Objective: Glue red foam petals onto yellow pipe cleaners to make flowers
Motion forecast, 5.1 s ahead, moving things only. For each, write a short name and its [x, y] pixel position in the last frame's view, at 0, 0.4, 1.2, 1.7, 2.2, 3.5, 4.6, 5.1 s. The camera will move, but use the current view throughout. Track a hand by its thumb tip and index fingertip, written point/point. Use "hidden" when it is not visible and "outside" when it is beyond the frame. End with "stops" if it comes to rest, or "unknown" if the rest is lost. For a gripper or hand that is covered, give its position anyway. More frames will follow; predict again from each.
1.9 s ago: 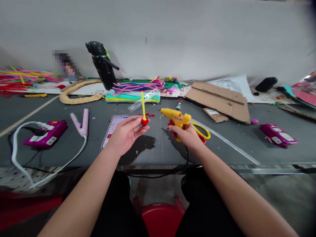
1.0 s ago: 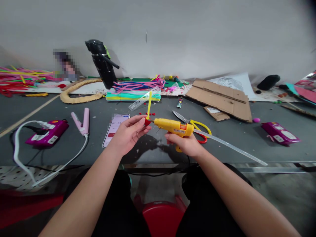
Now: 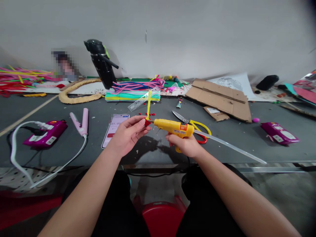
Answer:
red flower on yellow pipe cleaner: [148, 117] [147, 117] [127, 110] [123, 113] [122, 114] [137, 122] [140, 126] [140, 127]
yellow hot glue gun: [176, 128] [177, 128] [174, 120] [172, 118] [168, 119] stops
left hand: [137, 124]/[137, 120] [137, 123]/[136, 120] [117, 117]/[116, 114] [112, 120]/[112, 117] [111, 121]/[112, 118] [128, 130]/[129, 125] [135, 135]/[134, 127] [136, 136]/[134, 129]
right hand: [160, 140]/[163, 145] [160, 140]/[163, 144] [159, 126]/[162, 130] [163, 130]/[171, 125] [162, 140]/[170, 146] [139, 133]/[141, 134] [137, 132]/[140, 135] [136, 131]/[140, 136]

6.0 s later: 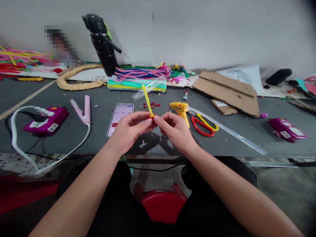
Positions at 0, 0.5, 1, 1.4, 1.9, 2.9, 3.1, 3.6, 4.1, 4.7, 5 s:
red flower on yellow pipe cleaner: [151, 115] [151, 114] [151, 115] [146, 114] [144, 115] [132, 108] [140, 112] [147, 114] stops
left hand: [144, 124]/[144, 117] [142, 123]/[143, 115] [144, 123]/[144, 117] [138, 123]/[141, 116] [136, 123]/[139, 116] [125, 117]/[125, 111] [134, 121]/[133, 115] [143, 124]/[142, 117] [143, 126]/[142, 118] stops
right hand: [148, 119]/[152, 129] [148, 120]/[152, 127] [147, 124]/[150, 128] [150, 122]/[152, 126] [150, 122]/[150, 126] [138, 115]/[138, 117] [142, 121]/[142, 118] [145, 120]/[146, 122] [144, 122]/[145, 126] stops

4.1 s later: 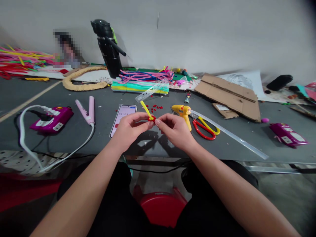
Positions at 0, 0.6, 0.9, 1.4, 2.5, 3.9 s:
right hand: [148, 124]/[149, 128] [146, 125]/[150, 129] [146, 125]/[150, 129] [150, 120]/[153, 128] [150, 122]/[149, 120] [146, 127]/[147, 126]

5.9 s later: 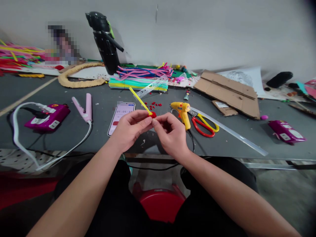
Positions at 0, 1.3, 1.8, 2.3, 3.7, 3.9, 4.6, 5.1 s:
red flower on yellow pipe cleaner: [150, 113] [154, 114] [152, 114] [154, 118] [155, 119] [155, 119] [154, 120] [147, 115]
right hand: [146, 123]/[147, 126] [147, 119]/[150, 117] [148, 121]/[145, 114] [146, 128]/[144, 119] [151, 119]/[148, 120] [151, 119]/[148, 120] [151, 120]/[148, 121] [142, 129]/[143, 127]

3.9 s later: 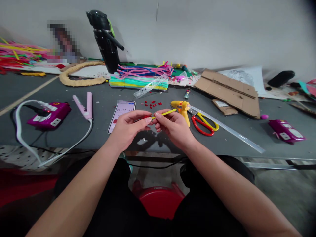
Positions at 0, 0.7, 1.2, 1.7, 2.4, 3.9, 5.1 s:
red flower on yellow pipe cleaner: [155, 117] [154, 118] [146, 113] [151, 121] [150, 124] [152, 122] [152, 122]
left hand: [144, 123]/[143, 117] [143, 121]/[142, 116] [143, 122]/[140, 113] [143, 128]/[144, 124] [139, 127]/[140, 130] stops
right hand: [150, 116]/[147, 118] [150, 117]/[147, 119] [141, 126]/[142, 125] [146, 134]/[142, 111] [142, 132]/[141, 125] [141, 131]/[140, 123] [143, 128]/[142, 124]

